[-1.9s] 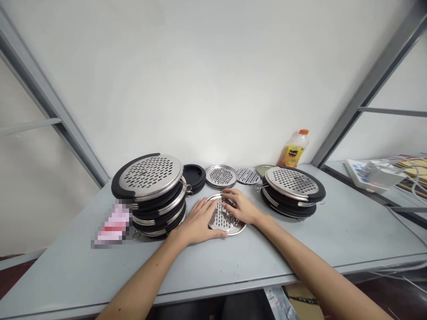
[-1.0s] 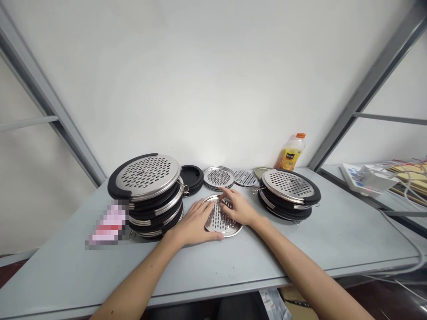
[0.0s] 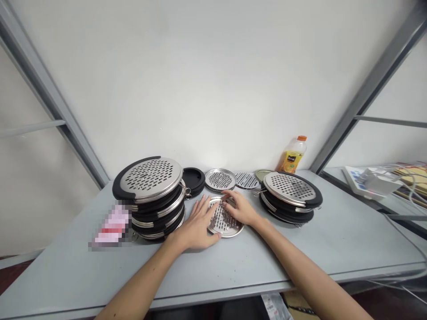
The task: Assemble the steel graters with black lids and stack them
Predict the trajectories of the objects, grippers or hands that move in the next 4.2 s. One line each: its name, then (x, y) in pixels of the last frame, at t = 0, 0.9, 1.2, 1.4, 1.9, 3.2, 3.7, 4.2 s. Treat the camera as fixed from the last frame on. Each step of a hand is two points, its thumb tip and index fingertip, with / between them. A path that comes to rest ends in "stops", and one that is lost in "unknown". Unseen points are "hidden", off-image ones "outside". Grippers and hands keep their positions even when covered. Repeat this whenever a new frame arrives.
round steel grater base tray: (224, 217) (210, 214) (210, 214) (210, 214) (211, 214) (230, 214) (236, 217) (230, 215)
left hand: (218, 235)/(219, 202) (224, 234)/(211, 200) (225, 234)/(211, 200) (224, 234)/(210, 200) (225, 234)/(210, 200) (215, 217)/(210, 192) (210, 210)/(211, 194) (225, 234)/(211, 201)
right hand: (225, 203)/(221, 192) (230, 207)/(220, 199) (229, 207)/(220, 200) (229, 207)/(220, 197) (230, 206)/(222, 200) (237, 200)/(229, 199) (235, 204)/(224, 199) (232, 199)/(225, 194)

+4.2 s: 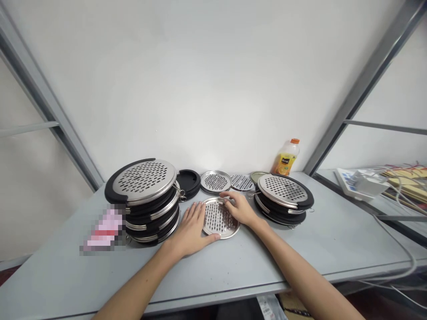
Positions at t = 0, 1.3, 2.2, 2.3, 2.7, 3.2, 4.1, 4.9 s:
round perforated steel grater disc: (216, 181) (217, 183) (214, 170) (214, 174) (218, 194) (214, 198) (218, 205) (219, 211)
left hand: (219, 236)/(206, 204) (218, 234)/(207, 205) (217, 233)/(202, 196) (216, 228)/(196, 190) (210, 220)/(196, 186) (215, 220)/(195, 185) (215, 221)/(198, 193) (217, 234)/(203, 195)
right hand: (226, 201)/(219, 196) (220, 193)/(218, 194) (222, 179)/(221, 179) (228, 179)/(229, 180) (239, 184)/(234, 183) (230, 189)/(224, 187) (230, 190)/(232, 203) (229, 192)/(234, 204)

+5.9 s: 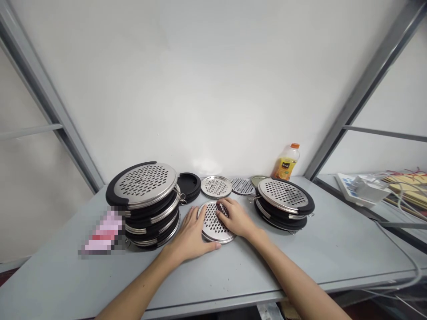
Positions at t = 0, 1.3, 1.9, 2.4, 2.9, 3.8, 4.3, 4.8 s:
round perforated steel grater disc: (217, 221) (215, 223) (220, 218) (221, 217) (219, 213) (219, 209) (220, 210) (218, 215)
left hand: (218, 246)/(206, 205) (222, 245)/(207, 209) (222, 239)/(222, 216) (214, 229)/(218, 211) (212, 222)/(216, 212) (212, 217)/(212, 207) (211, 217)/(212, 208) (213, 222)/(214, 212)
right hand: (218, 211)/(216, 205) (218, 212)/(214, 203) (228, 200)/(219, 205) (227, 217)/(225, 207) (228, 217)/(225, 204) (232, 215)/(225, 207) (233, 218)/(224, 203) (227, 225)/(220, 209)

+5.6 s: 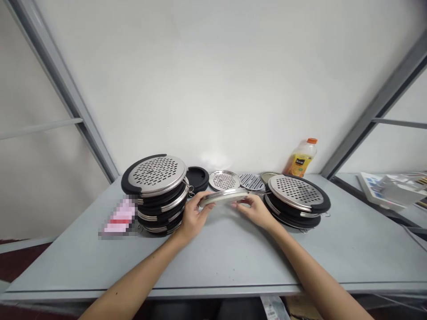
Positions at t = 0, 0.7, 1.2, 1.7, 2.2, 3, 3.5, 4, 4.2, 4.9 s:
round steel grater base tray: (223, 199) (231, 198) (232, 204) (231, 205) (226, 206) (229, 208) (231, 216) (230, 211) (229, 209) (227, 203)
round perforated steel grater disc: (223, 196) (230, 194) (232, 200) (230, 201) (226, 199) (228, 204) (230, 210) (226, 210) (224, 206) (227, 195)
left hand: (214, 204)/(214, 196) (217, 208)/(218, 199) (219, 211)/(215, 191) (217, 210)/(223, 200) (219, 213)/(219, 203) (221, 218)/(221, 199) (220, 221)/(226, 206) (221, 222)/(230, 208) (218, 218)/(228, 207) (213, 207)/(216, 196)
right hand: (234, 205)/(230, 198) (242, 200)/(240, 185) (240, 205)/(235, 195) (239, 204)/(236, 188) (238, 209)/(236, 203) (240, 208)/(238, 196) (239, 213)/(232, 204) (236, 210)/(228, 203) (235, 213)/(229, 200) (237, 209)/(232, 207)

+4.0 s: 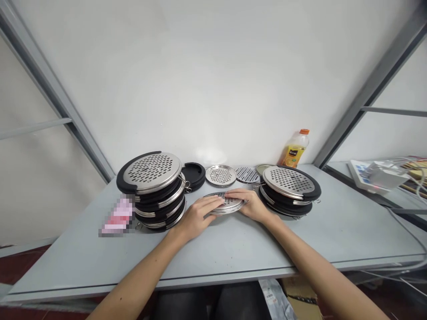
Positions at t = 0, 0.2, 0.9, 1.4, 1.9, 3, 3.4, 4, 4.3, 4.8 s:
round perforated steel grater disc: (222, 203) (220, 199) (223, 188) (222, 201) (219, 201) (218, 206) stops
left hand: (218, 215)/(226, 200) (215, 211)/(224, 200) (209, 200)/(213, 190) (221, 218)/(219, 197) (220, 218)/(218, 199) (219, 214)/(212, 195) (220, 216)/(214, 194) (221, 216)/(215, 195) (224, 224)/(215, 195) (224, 230)/(215, 195)
right hand: (232, 203)/(224, 196) (231, 205)/(225, 194) (233, 202)/(229, 200) (234, 201)/(228, 193) (245, 200)/(229, 192) (222, 211)/(216, 194) (223, 212)/(218, 194) unknown

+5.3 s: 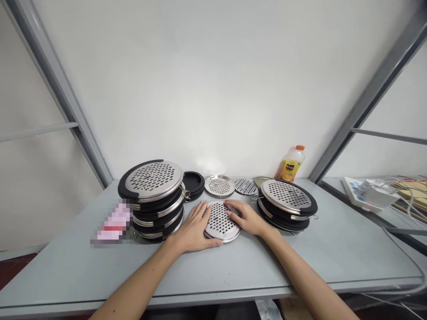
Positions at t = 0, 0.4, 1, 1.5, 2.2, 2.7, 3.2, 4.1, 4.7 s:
right hand: (228, 213)/(222, 203) (229, 212)/(224, 203) (228, 212)/(224, 203) (229, 212)/(224, 204) (231, 208)/(227, 207) (228, 201)/(223, 195) (202, 194)/(194, 188) (205, 194)/(199, 188) (200, 194)/(199, 186)

